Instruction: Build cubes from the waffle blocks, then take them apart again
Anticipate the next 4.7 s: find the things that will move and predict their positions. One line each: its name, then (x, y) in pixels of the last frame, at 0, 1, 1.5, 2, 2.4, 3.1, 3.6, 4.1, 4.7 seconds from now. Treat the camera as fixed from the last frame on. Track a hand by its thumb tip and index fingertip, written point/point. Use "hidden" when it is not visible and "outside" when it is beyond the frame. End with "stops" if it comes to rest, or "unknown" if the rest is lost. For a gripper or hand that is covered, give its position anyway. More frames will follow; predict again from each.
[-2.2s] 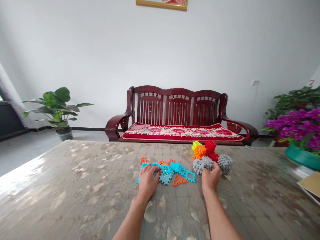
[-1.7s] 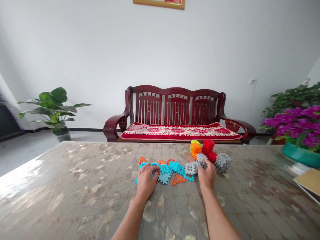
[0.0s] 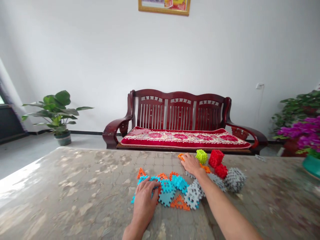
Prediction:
small gray waffle block cube: (194, 195) (189, 192) (183, 208) (183, 215) (182, 208) (149, 186) (149, 190) (146, 206) (146, 206)
small gray waffle block cube: (217, 181) (217, 181) (217, 181) (217, 181) (217, 181) (217, 181) (217, 181) (217, 181) (205, 189)
orange waffle block cube: (193, 163) (193, 172) stops
left hand: (157, 189)/(160, 187) (151, 190)/(157, 188) (182, 212)/(183, 195) (184, 219)/(184, 194) (181, 211)/(182, 193) (151, 184)/(144, 173) (147, 181)/(138, 173) (170, 198)/(168, 180) (176, 209)/(184, 203)
right hand: (183, 160)/(182, 159) (184, 196)/(184, 185) (187, 193)/(186, 186) (185, 194)/(182, 196) (190, 189)/(183, 188) (185, 193)/(181, 189) (187, 194)/(182, 190) (200, 189)/(196, 178) (204, 188)/(204, 180)

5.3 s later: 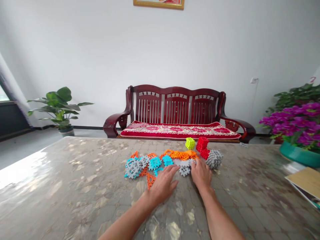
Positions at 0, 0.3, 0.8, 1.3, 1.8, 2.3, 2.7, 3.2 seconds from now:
small gray waffle block cube: (186, 167) (186, 169) (187, 171) (185, 168) (166, 157) (160, 156) stops
left hand: (175, 182)/(181, 168) (189, 183)/(185, 164) (188, 181)/(184, 164) (182, 175)/(184, 166) (163, 164)/(165, 151) (161, 166)/(164, 158) (177, 177)/(174, 160) (170, 176)/(162, 158)
right hand: (193, 162)/(195, 160) (191, 164)/(191, 162) (191, 161)/(186, 162) stops

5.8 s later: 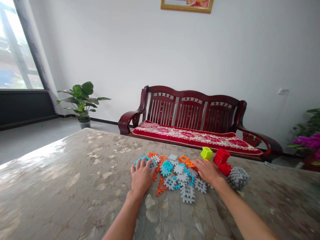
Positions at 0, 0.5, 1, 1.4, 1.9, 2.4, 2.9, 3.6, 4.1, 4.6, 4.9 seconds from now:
orange waffle block cube: (187, 162) (173, 162) (175, 169) (173, 181) stops
left hand: (154, 168)/(151, 160) (153, 165)/(152, 159) (157, 165)/(157, 158) (157, 166)/(158, 162) (157, 167)/(158, 163) (157, 168)/(158, 163) (157, 167)/(158, 163) (161, 168)/(161, 161) (160, 170)/(162, 165) stops
right hand: (200, 169)/(191, 163) (183, 168)/(174, 156) (183, 167)/(177, 159) (204, 166)/(209, 158) (204, 168)/(207, 164) (204, 169)/(204, 164) (199, 166)/(197, 161) (184, 160)/(182, 155) (188, 163)/(188, 157) (185, 165)/(184, 160) (186, 164)/(185, 162)

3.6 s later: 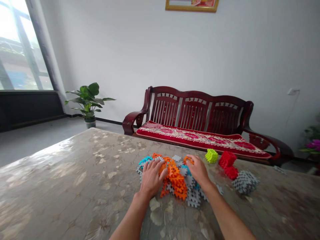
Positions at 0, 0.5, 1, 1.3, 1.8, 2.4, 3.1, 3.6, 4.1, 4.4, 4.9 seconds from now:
large gray waffle block cube: (245, 183) (245, 183) (245, 183) (245, 183) (245, 183) (245, 183) (247, 183) (201, 173) (177, 169) (185, 169) (189, 179)
left hand: (165, 169)/(165, 163) (165, 172)/(166, 167) (164, 172)/(166, 167) (164, 172)/(166, 167) (164, 170)/(165, 163) (165, 171)/(166, 165) (165, 171)/(166, 165) (165, 169)/(167, 163) (168, 176)/(172, 166) (156, 170)/(162, 165) (164, 173)/(170, 169)
right hand: (189, 162)/(186, 157) (192, 165)/(192, 159) (189, 167)/(188, 162) (190, 166)/(190, 164) (186, 161)/(184, 159) (241, 179)/(268, 179) (241, 181)/(257, 177) (200, 175)/(204, 161) (184, 173)/(185, 157) (189, 170)/(190, 160) (201, 173)/(198, 164)

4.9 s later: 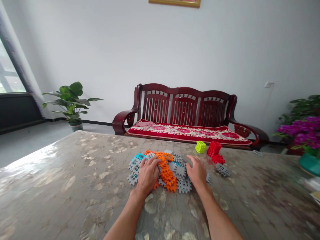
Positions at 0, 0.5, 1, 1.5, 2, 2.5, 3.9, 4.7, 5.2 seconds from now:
gray waffle block piece: (222, 170) (222, 169) (220, 169) (218, 168) (186, 163) hidden hidden hidden hidden
small red waffle block cube: (218, 159) (218, 159) (218, 159) (218, 159) (218, 159) (218, 159) (207, 157) (180, 162) (176, 166)
left hand: (156, 167)/(162, 162) (165, 174)/(169, 170) (163, 170)/(168, 169) (162, 171)/(167, 170) (166, 172)/(167, 160) (162, 171)/(166, 165) (161, 170)/(165, 165) (170, 178)/(173, 173) (157, 166)/(159, 165)
right hand: (190, 163)/(188, 156) (219, 170)/(233, 164) (219, 171)/(225, 166) (216, 170)/(220, 166) (186, 166)/(187, 157) (196, 160)/(198, 150) (203, 159)/(209, 153) (182, 160)/(185, 150) (190, 161)/(187, 158)

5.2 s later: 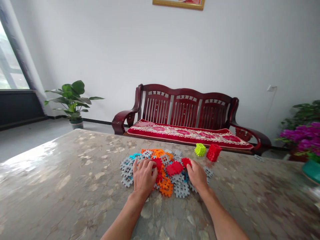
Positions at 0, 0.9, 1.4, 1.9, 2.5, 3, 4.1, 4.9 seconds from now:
large red waffle block cube: (214, 153) (214, 152) (215, 152) (215, 153) (189, 153) (170, 165) (178, 176) (180, 166)
left hand: (154, 168)/(156, 167) (152, 167)/(155, 165) (152, 166)/(155, 164) (152, 166)/(155, 164) (162, 172)/(160, 156) (162, 173)/(161, 162) (171, 182)/(170, 161) (165, 166)/(165, 162)
right hand: (189, 164)/(185, 161) (207, 158)/(225, 154) (209, 157)/(221, 155) (210, 159)/(219, 156) (189, 162)/(194, 149) (174, 168)/(174, 156) (190, 169)/(190, 160) (192, 171)/(187, 168)

